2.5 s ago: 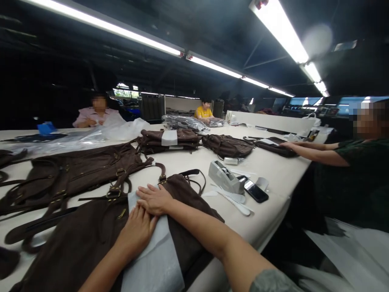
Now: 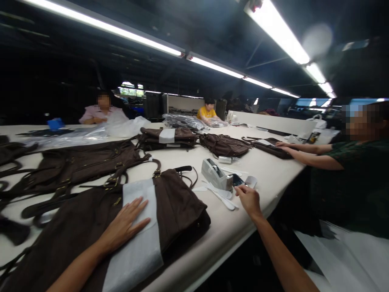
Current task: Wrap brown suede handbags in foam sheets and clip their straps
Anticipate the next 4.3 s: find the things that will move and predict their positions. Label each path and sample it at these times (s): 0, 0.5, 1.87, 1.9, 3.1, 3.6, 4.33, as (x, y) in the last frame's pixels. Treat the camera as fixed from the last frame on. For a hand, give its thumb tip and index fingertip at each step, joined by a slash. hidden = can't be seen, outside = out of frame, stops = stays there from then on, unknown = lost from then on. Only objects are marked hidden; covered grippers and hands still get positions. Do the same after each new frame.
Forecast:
brown suede handbag: (125, 221) (136, 229) (135, 228) (130, 231) (129, 222) (133, 229) hidden
white foam sheet: (139, 225) (143, 227) (147, 224) (147, 226) (142, 225) stops
piece of clear tape: (233, 187) (143, 217) hidden hidden hidden hidden hidden
piece of clear tape: hidden hidden hidden hidden (234, 180) (175, 208) (142, 225)
right hand: (235, 185)/(235, 190) (145, 213)/(147, 219) (164, 232)/(172, 230) (173, 220)/(180, 219) (235, 180)/(235, 185) (179, 208)/(181, 209) (141, 229)/(145, 220)

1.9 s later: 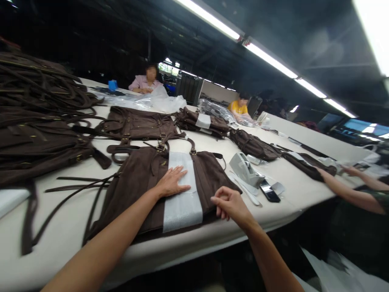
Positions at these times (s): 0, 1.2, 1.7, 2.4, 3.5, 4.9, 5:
piece of clear tape: hidden (263, 181) (220, 185) (180, 190) hidden hidden hidden
piece of clear tape: hidden hidden hidden hidden hidden (256, 183) (243, 181)
right hand: (214, 194)/(218, 196) (265, 182)/(263, 186) (227, 186)/(223, 188) (180, 192)/(183, 186) (255, 168)/(255, 174) (258, 183)/(255, 187) (247, 183)/(243, 185)

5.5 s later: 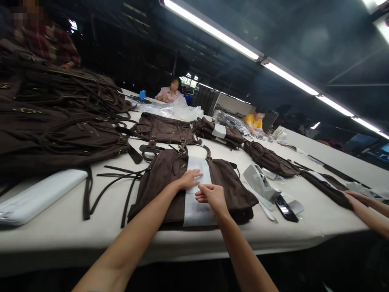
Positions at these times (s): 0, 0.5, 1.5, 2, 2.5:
right hand: (198, 185)/(197, 190) (193, 191)/(193, 187) (192, 193)/(197, 184) unknown

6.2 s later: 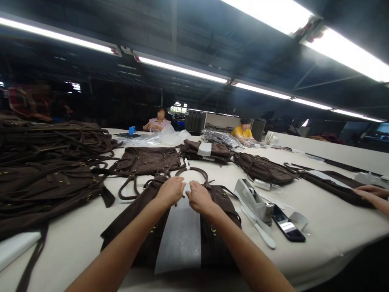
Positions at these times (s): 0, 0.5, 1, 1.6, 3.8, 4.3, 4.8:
brown suede handbag: (177, 227) (180, 216) (179, 225) (186, 229) (178, 245) (176, 236) (190, 210)
white foam sheet: (182, 225) (183, 214) (179, 224) (184, 227) (183, 244) (187, 236) (191, 210)
left hand: (184, 188)/(184, 185) (161, 192)/(157, 182) (162, 190)/(157, 182) (141, 211)/(142, 209) unknown
right hand: (187, 192)/(189, 182) (179, 187)/(187, 181) (169, 224)/(178, 210) (159, 252)/(163, 231) (242, 230)/(243, 242) (240, 245)/(240, 235) (240, 233)/(237, 233)

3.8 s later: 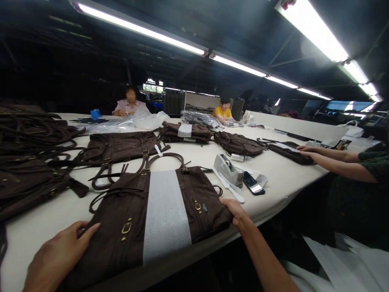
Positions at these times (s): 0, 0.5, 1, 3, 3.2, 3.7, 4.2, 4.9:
brown suede handbag: (163, 215) (160, 208) (171, 186) (163, 195) (163, 194) (161, 202) (151, 216) (160, 222)
white foam sheet: (165, 213) (168, 206) (171, 185) (168, 193) (166, 193) (164, 200) (158, 215) (159, 219)
right hand: (218, 193)/(218, 202) (217, 205)/(217, 198) (217, 197)/(215, 197) unknown

